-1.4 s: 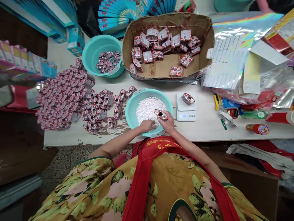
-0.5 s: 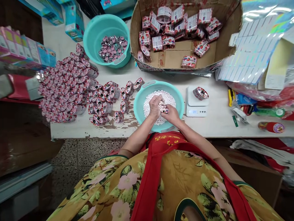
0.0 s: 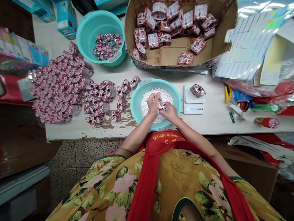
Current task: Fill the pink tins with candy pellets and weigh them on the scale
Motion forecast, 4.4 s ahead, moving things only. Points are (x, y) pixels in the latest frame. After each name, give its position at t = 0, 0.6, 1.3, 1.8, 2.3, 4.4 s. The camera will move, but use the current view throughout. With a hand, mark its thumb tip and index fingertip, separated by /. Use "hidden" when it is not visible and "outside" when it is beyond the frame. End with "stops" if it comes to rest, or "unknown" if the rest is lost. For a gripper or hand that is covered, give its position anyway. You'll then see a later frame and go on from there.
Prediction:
pink oval tin: (198, 91) (198, 91) (198, 91) (198, 91) hidden (123, 105)
pink oval tin: (162, 107) (165, 107) (192, 107) (219, 111) (221, 114) (197, 94)
left hand: (159, 91)/(158, 98) (163, 91)/(162, 99) (154, 118)/(154, 116) (154, 100)/(155, 104) unknown
right hand: (160, 111)/(161, 107) (161, 109)/(162, 105) (187, 109)/(191, 103) (215, 111)/(222, 108) (218, 113)/(224, 110) (220, 109)/(223, 109)

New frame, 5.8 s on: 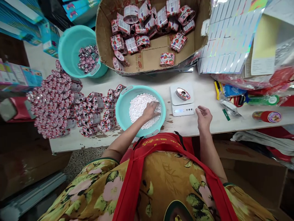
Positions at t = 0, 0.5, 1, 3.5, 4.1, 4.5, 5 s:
pink oval tin: (167, 59) (167, 59) (167, 59) (157, 107) (150, 115) (148, 113) (147, 112)
left hand: (158, 112)/(158, 104) (147, 117)/(146, 117) (185, 94)/(183, 95) (157, 113)/(157, 114) (132, 101)/(137, 106) (133, 101)/(135, 104) (134, 98)/(136, 104)
right hand: (197, 109)/(199, 107) (196, 109)/(198, 107) (199, 108)/(201, 107) (153, 110)/(158, 102) (144, 119)/(145, 112) (144, 118)/(144, 112) (144, 116)/(145, 111)

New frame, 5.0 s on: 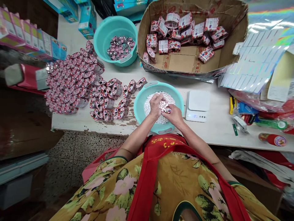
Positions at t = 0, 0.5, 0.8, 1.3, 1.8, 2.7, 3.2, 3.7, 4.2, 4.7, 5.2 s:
pink oval tin: (166, 109) (168, 108) (170, 108) (173, 107) (201, 100) stops
pink oval tin: (206, 55) (206, 55) (206, 55) (206, 55) (206, 55) (206, 55) (203, 57) (187, 79) (163, 107) (165, 106) (166, 106)
left hand: (163, 93)/(161, 99) (168, 91)/(164, 97) (170, 90)/(166, 97) (159, 86)/(160, 92) (176, 105)/(174, 103) (163, 112)/(159, 115) (160, 99)/(160, 103) (159, 97)/(158, 102) (155, 90)/(156, 99) (158, 86)/(159, 96) (161, 86)/(161, 96)
right hand: (163, 113)/(164, 108) (164, 112)/(165, 107) (165, 111)/(167, 107) (170, 111)/(171, 103) (195, 102)/(203, 97) (176, 109)/(173, 108) (198, 57)/(208, 51) (181, 84)/(183, 76) (159, 112)/(160, 106) (161, 109)/(163, 105) (162, 107)/(164, 103)

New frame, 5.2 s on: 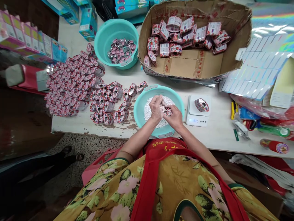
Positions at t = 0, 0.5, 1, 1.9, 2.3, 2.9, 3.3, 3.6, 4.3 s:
pink oval tin: (202, 105) (202, 105) (202, 105) (144, 73) (121, 84) (129, 84) (129, 84) hidden hidden
pink oval tin: (167, 111) (169, 112) (173, 117) (203, 121) (195, 120) (194, 118) (184, 115) (188, 113) (206, 103)
left hand: (161, 92)/(161, 102) (165, 93)/(166, 100) (173, 95)/(171, 102) (147, 78)/(142, 76) (127, 85)/(123, 82) (164, 124)/(162, 123) (179, 110)/(177, 111) (188, 113)/(185, 110) (156, 60)/(153, 60)
right hand: (162, 113)/(164, 108) (163, 114)/(166, 109) (168, 119)/(170, 113) (199, 121)/(205, 118) (189, 122)/(194, 117) (188, 121)/(193, 115) (179, 118)/(182, 111) (181, 113)/(183, 108) (202, 104)/(209, 100)

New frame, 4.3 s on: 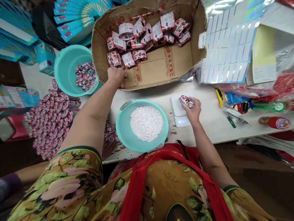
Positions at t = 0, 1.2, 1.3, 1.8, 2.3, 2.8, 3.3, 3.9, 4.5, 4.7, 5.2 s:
pink oval tin: (120, 74) (169, 141) (163, 143) (174, 150) (173, 147) (171, 135) (170, 132) (171, 132) (154, 126) (154, 125) (152, 123)
teal basin of white candy pellets: (142, 125) (144, 125) (136, 126) (150, 128) (150, 124) (149, 119) (148, 117) stops
left hand: (122, 74)/(120, 74) (117, 128)/(112, 120) (114, 129)/(108, 120) (120, 127)/(115, 120) (125, 123)/(121, 116) (136, 112)/(132, 106) (160, 125)/(159, 124) (158, 128)/(154, 129) (141, 113)/(144, 118) (143, 110)/(145, 115) (142, 106)/(144, 113)
right hand: (182, 104)/(189, 97) (166, 134)/(168, 131) (164, 136)/(165, 133) (167, 144)/(170, 139) (168, 144)/(171, 137) (168, 130)/(172, 125) (168, 127)/(172, 124) (170, 128)/(176, 123) (152, 129)/(152, 122) (151, 127)/(151, 121) (150, 125)/(151, 119)

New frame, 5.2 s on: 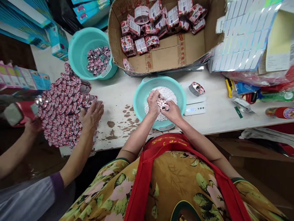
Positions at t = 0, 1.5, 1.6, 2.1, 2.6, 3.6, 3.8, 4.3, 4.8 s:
pink oval tin: (164, 106) (174, 102) (174, 102) (166, 110) (166, 107) (173, 111) (208, 115) (217, 113) (218, 114)
left hand: (158, 88)/(158, 95) (167, 120)/(164, 121) (164, 119)/(160, 122) (151, 92)/(155, 102) (153, 88)/(159, 100) (151, 79)/(156, 89) (179, 90)/(175, 94) (195, 89)/(199, 89) (201, 85)/(200, 83)
right hand: (162, 110)/(163, 104) (170, 103)/(173, 97) (170, 103)/(173, 97) (163, 113)/(163, 107) (163, 110)/(162, 105) (171, 115)/(172, 108) (201, 117)/(205, 111) (212, 113)/(216, 111) (214, 113)/(218, 111)

